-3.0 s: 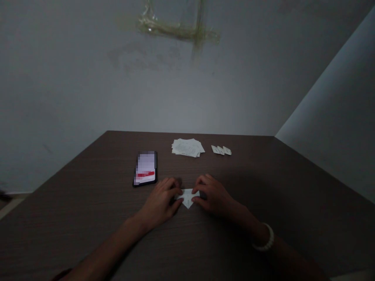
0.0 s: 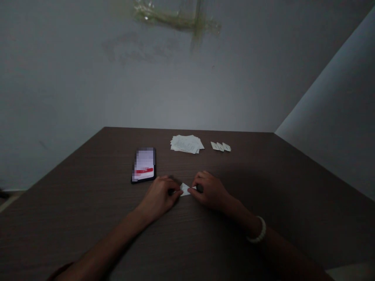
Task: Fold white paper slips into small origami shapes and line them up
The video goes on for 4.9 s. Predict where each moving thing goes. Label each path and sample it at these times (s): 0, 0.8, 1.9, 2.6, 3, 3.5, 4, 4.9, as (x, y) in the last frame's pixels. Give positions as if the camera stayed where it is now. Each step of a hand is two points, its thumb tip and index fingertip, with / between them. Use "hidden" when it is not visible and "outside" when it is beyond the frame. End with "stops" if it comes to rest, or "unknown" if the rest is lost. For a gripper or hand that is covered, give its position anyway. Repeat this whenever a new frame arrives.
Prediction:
left hand: (181, 192)/(180, 196) (180, 192)/(182, 193) (180, 193)/(181, 193) (180, 193)/(177, 186) (170, 189)/(172, 188) (176, 191)/(179, 188) (175, 192)/(176, 191) (177, 193)/(179, 194)
right hand: (190, 191)/(194, 189) (191, 194)/(188, 198) (196, 203)/(186, 200) (195, 203)/(190, 204) (195, 203)/(191, 204) (195, 203)/(189, 203) (194, 192)/(195, 190) (195, 190)/(193, 192)

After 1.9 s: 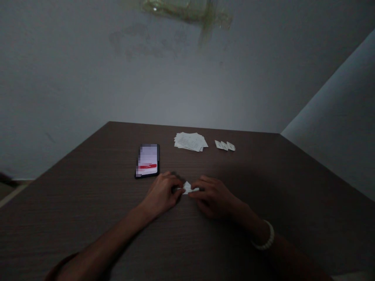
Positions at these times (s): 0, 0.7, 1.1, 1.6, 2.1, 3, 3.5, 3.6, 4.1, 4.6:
left hand: (183, 190)/(184, 190) (183, 190)/(180, 183) (172, 186)/(175, 185) (178, 188)/(182, 185) (178, 189)/(179, 188) (180, 190)/(182, 191) (180, 192)/(182, 196) (181, 193)/(181, 196) (182, 194)/(183, 199) (181, 193)/(184, 195)
right hand: (199, 201)/(189, 198) (197, 201)/(193, 202) (198, 201)/(193, 201) (197, 201)/(191, 200) (197, 190)/(198, 188) (198, 188)/(196, 190) (201, 186)/(194, 189) (202, 187)/(194, 189) (192, 194)/(191, 195) (193, 195)/(192, 197)

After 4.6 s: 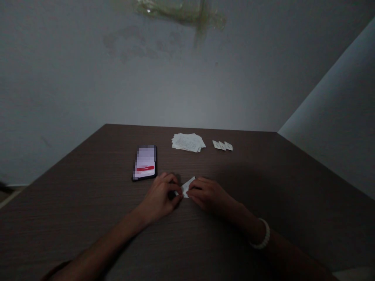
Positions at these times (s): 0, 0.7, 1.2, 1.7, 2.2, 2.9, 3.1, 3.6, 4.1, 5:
left hand: (179, 195)/(182, 197) (180, 193)/(182, 196) (179, 195)/(182, 198) (178, 193)/(181, 196) (177, 191)/(183, 191) (177, 193)/(182, 193) (177, 191)/(182, 193) (178, 194)/(179, 189) (183, 195)/(181, 194) (180, 194)/(179, 197)
right hand: (191, 196)/(190, 198) (191, 196)/(189, 197) (193, 200)/(188, 198) (193, 200)/(187, 200) (192, 200)/(187, 199) (193, 200)/(182, 197) (193, 201)/(182, 198) (200, 185)/(192, 179) (199, 186)/(194, 180) (195, 198)/(193, 196)

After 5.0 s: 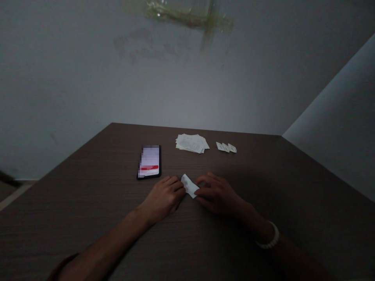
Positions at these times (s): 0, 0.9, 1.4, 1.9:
left hand: (183, 194)/(182, 197) (188, 205)/(193, 207) (185, 202)/(194, 204) (185, 204)/(195, 202)

